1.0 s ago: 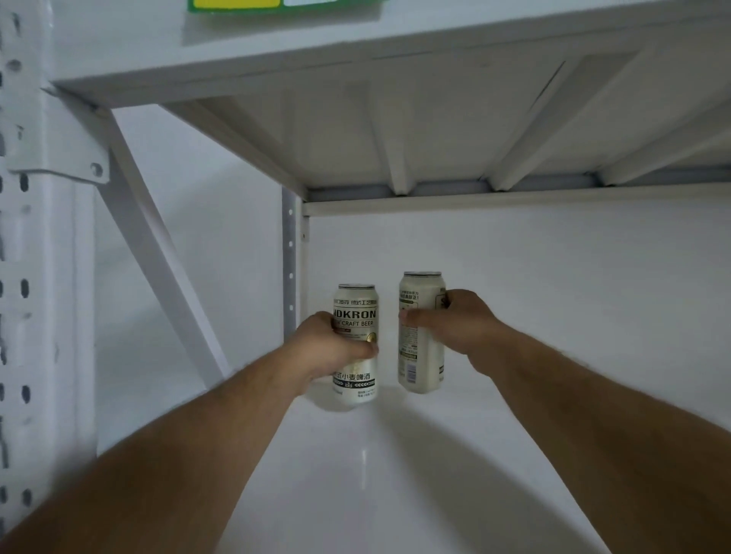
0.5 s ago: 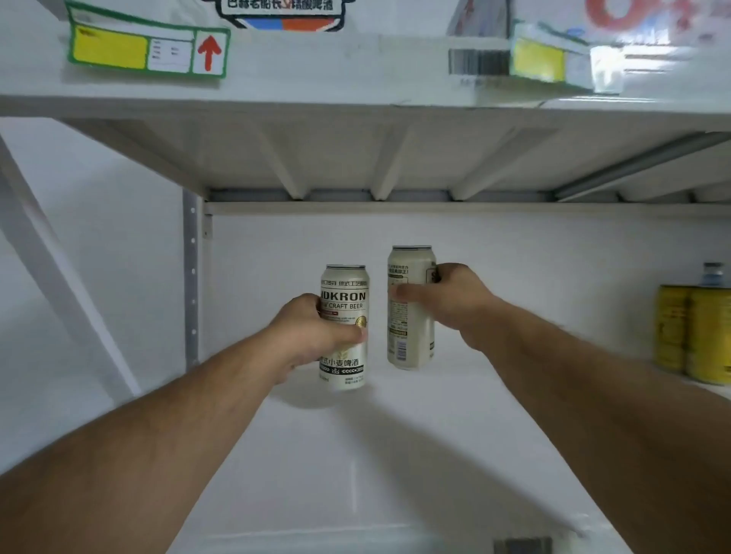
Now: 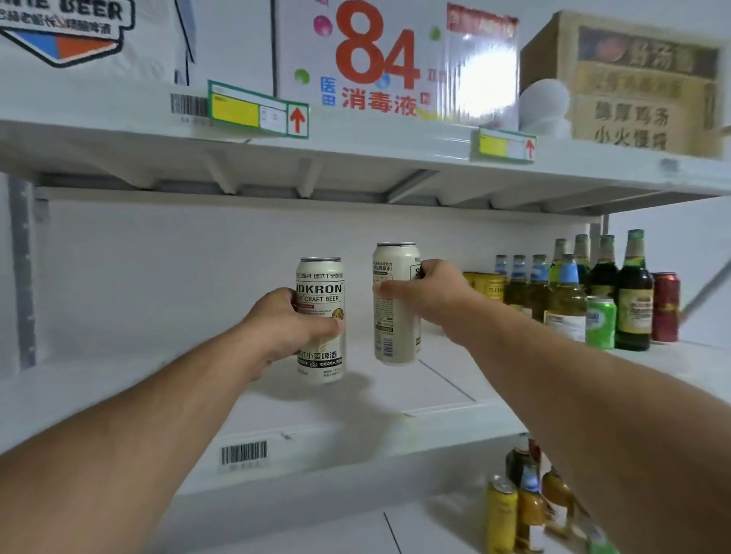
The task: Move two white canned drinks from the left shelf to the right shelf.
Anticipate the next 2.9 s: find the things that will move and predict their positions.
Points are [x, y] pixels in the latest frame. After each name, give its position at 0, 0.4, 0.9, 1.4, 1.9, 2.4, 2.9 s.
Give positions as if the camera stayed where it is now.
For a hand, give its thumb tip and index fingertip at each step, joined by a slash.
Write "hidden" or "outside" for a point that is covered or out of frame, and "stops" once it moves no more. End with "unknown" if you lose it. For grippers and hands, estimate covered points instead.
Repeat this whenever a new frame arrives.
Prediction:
white beer can: [321, 319] [409, 312] [428, 303] [415, 300] [413, 305] [433, 298] [453, 310]
white beer can: [397, 303] [508, 303] [497, 292] [469, 289] [459, 292] [505, 277] [505, 277]
left hand: [343, 330]/[327, 313] [439, 323]/[413, 305] [447, 312]/[434, 298] [430, 306]/[418, 294] [429, 312]/[412, 300] [450, 303]/[434, 293] [465, 316]/[456, 304]
right hand: [375, 287]/[392, 283] [463, 288]/[478, 283] [463, 281]/[476, 279] [432, 286]/[442, 285] [420, 294]/[426, 295] [459, 315]/[453, 309] [473, 335]/[476, 327]

